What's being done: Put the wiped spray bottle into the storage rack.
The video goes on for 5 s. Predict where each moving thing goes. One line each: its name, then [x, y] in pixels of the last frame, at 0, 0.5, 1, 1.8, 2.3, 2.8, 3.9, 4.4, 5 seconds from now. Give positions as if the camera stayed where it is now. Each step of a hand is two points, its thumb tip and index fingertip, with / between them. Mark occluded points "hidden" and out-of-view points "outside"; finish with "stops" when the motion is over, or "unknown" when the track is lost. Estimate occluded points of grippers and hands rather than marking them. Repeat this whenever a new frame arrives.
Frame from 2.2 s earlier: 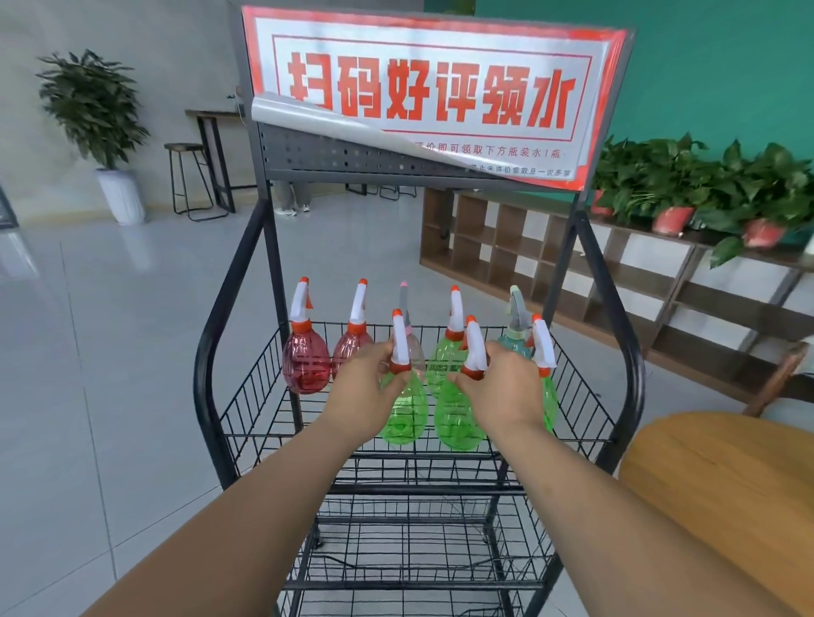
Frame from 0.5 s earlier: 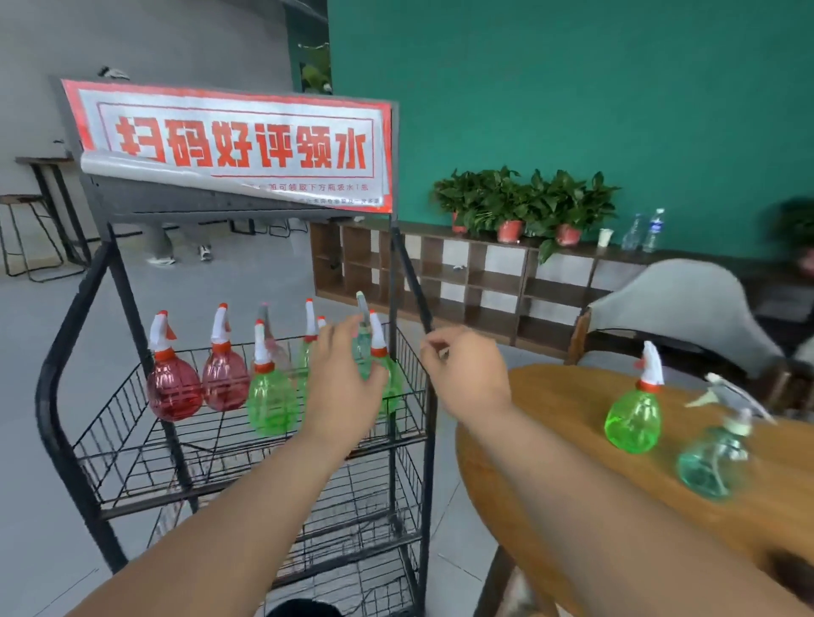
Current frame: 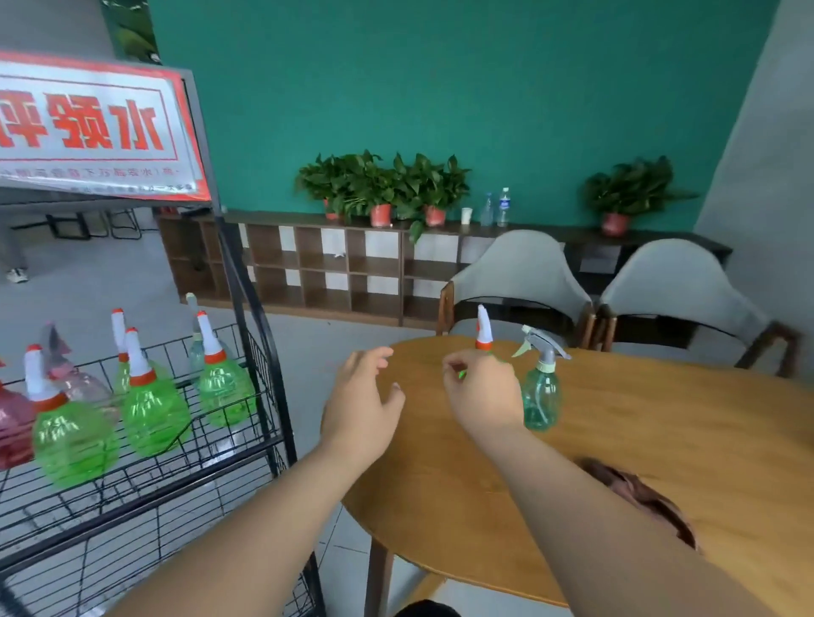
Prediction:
green spray bottle: [481, 354] [483, 366] [487, 370] [410, 375] [173, 361] outside outside outside outside
teal spray bottle: [541, 388] [536, 387] [532, 391] [451, 372] [236, 352] outside outside outside outside
left hand: [394, 383]/[390, 349] [481, 368]/[470, 341] [496, 346]/[483, 334] [418, 325]/[415, 321] [163, 292]/[163, 288] outside outside outside outside
right hand: [451, 366]/[443, 365] [539, 373]/[565, 368] [532, 363]/[555, 365] [430, 324]/[455, 327] [185, 284]/[233, 288] outside outside outside outside

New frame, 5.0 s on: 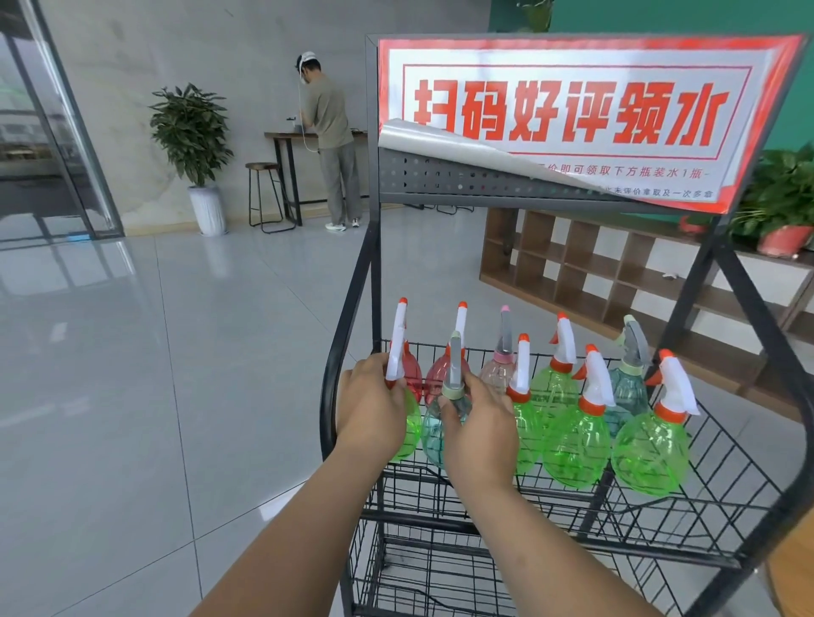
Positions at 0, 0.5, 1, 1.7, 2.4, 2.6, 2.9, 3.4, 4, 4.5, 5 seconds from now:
green spray bottle: [525, 422] [525, 422] [525, 422] [506, 424] [514, 425] [544, 431] stops
teal spray bottle: [443, 422] [445, 422] [453, 421] [463, 405] [463, 408] [462, 412] [460, 419] stops
green spray bottle: [653, 444] [653, 444] [653, 444] [653, 444] [653, 444] [653, 444] [653, 444] [653, 444] [664, 449] [665, 448] [692, 441]
left hand: [394, 374]/[394, 357] [408, 380]/[390, 346] [424, 381]/[399, 331] [459, 396]/[449, 361] [471, 394]/[436, 346] [498, 389]/[474, 340] [544, 415]/[537, 368] [552, 426]/[546, 377] [576, 418]/[571, 373] [573, 419]/[571, 376] [573, 343]/[592, 312]
right hand: [444, 398]/[458, 365] [446, 398]/[465, 369] [493, 412]/[511, 403] [505, 399]/[513, 388] [513, 423]/[534, 372] [565, 436]/[573, 419] [587, 423]/[636, 391] [575, 416]/[583, 414] [680, 397]/[679, 358] [666, 419]/[650, 376] [638, 343]/[636, 312]

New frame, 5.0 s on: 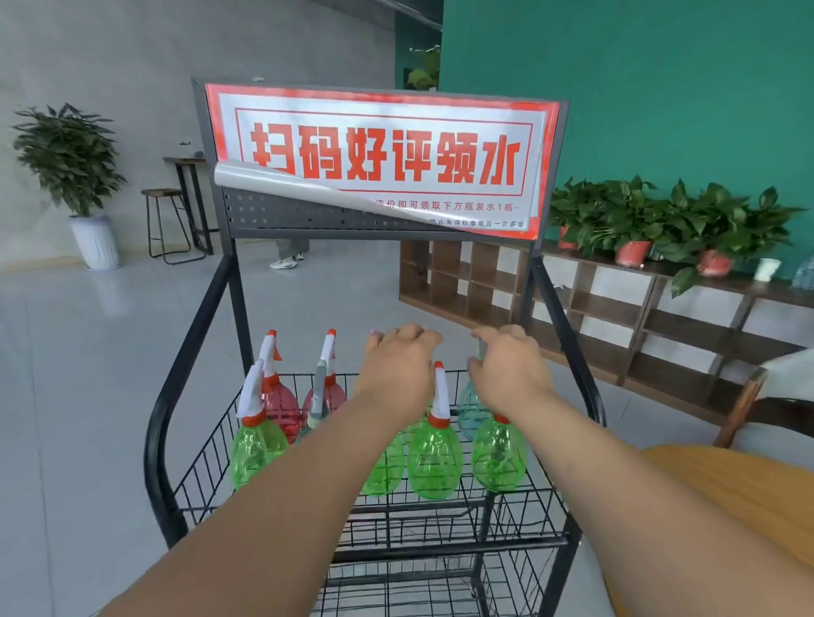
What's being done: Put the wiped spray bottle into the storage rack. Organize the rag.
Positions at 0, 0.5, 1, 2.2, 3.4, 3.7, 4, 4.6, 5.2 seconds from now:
green spray bottle: [417, 426] [419, 406] [419, 404] [421, 403] [423, 394] stops
left hand: [420, 361]/[437, 331] [410, 362]/[434, 347] [403, 353]/[432, 340] [376, 337]/[386, 331] [378, 400]/[386, 382] [383, 398]/[392, 372] [441, 400]/[438, 359] [804, 576]/[799, 507] outside
right hand: [475, 355]/[476, 328] [474, 367]/[483, 346] [471, 345]/[476, 325] [430, 364]/[425, 350] [422, 398]/[444, 412] [418, 381]/[452, 397] [455, 387]/[476, 384] outside outside

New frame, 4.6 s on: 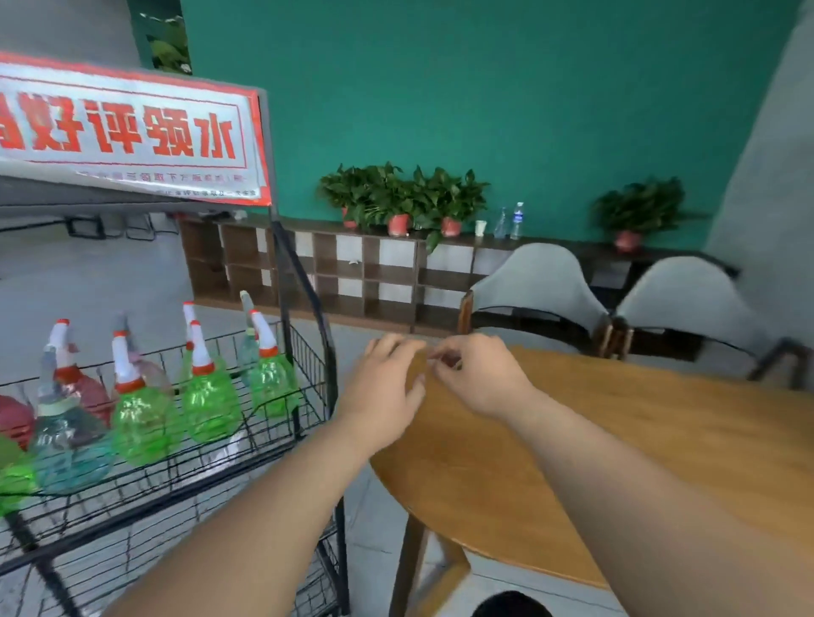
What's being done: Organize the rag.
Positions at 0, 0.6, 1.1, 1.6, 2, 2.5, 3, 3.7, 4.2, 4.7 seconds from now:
reddish-brown rag: hidden [664, 507] [661, 506] [633, 447] [576, 422] [512, 405] [522, 420] [442, 403] [397, 438] [417, 428]
left hand: [422, 370]/[421, 337] [612, 462]/[614, 439] [642, 499]/[634, 471] [601, 418]/[601, 410] [546, 359]/[549, 366] [484, 382]/[470, 381] [492, 348]/[481, 351] [398, 314]/[407, 318] [433, 325]/[426, 312] [380, 342]/[396, 321]
right hand: [435, 362]/[428, 359] [644, 457]/[644, 448] [680, 503]/[683, 518] [662, 412]/[658, 421] [584, 421]/[593, 420] [569, 344]/[563, 350] [477, 350]/[470, 342] [467, 323]/[471, 305] [438, 325]/[426, 312] [401, 352]/[388, 331]

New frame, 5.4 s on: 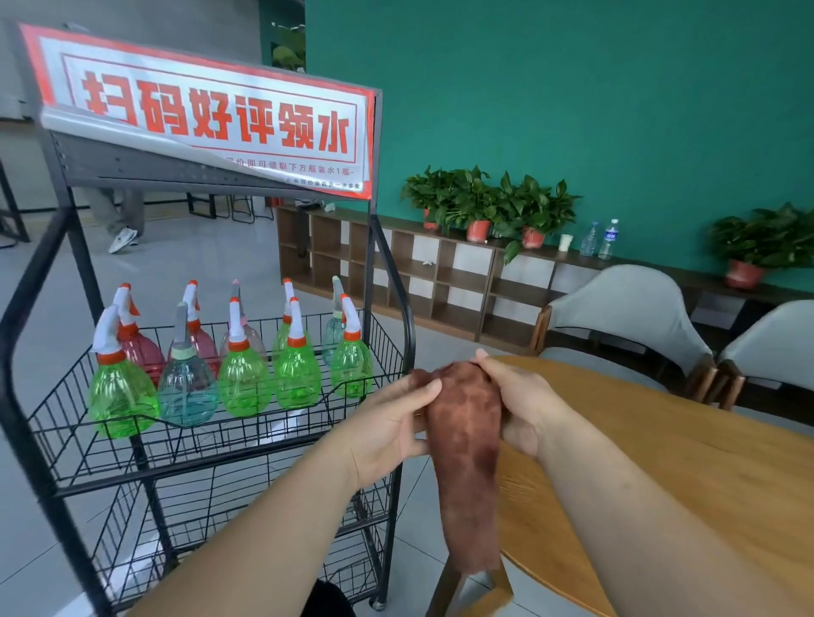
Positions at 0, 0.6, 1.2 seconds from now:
reddish-brown rag: [466, 452] [405, 487] [382, 414]
left hand: [446, 387]/[455, 391] [390, 397]/[374, 404] [353, 372]/[344, 385]
right hand: [469, 352]/[457, 368] [427, 413]/[421, 409] [396, 364]/[400, 371]

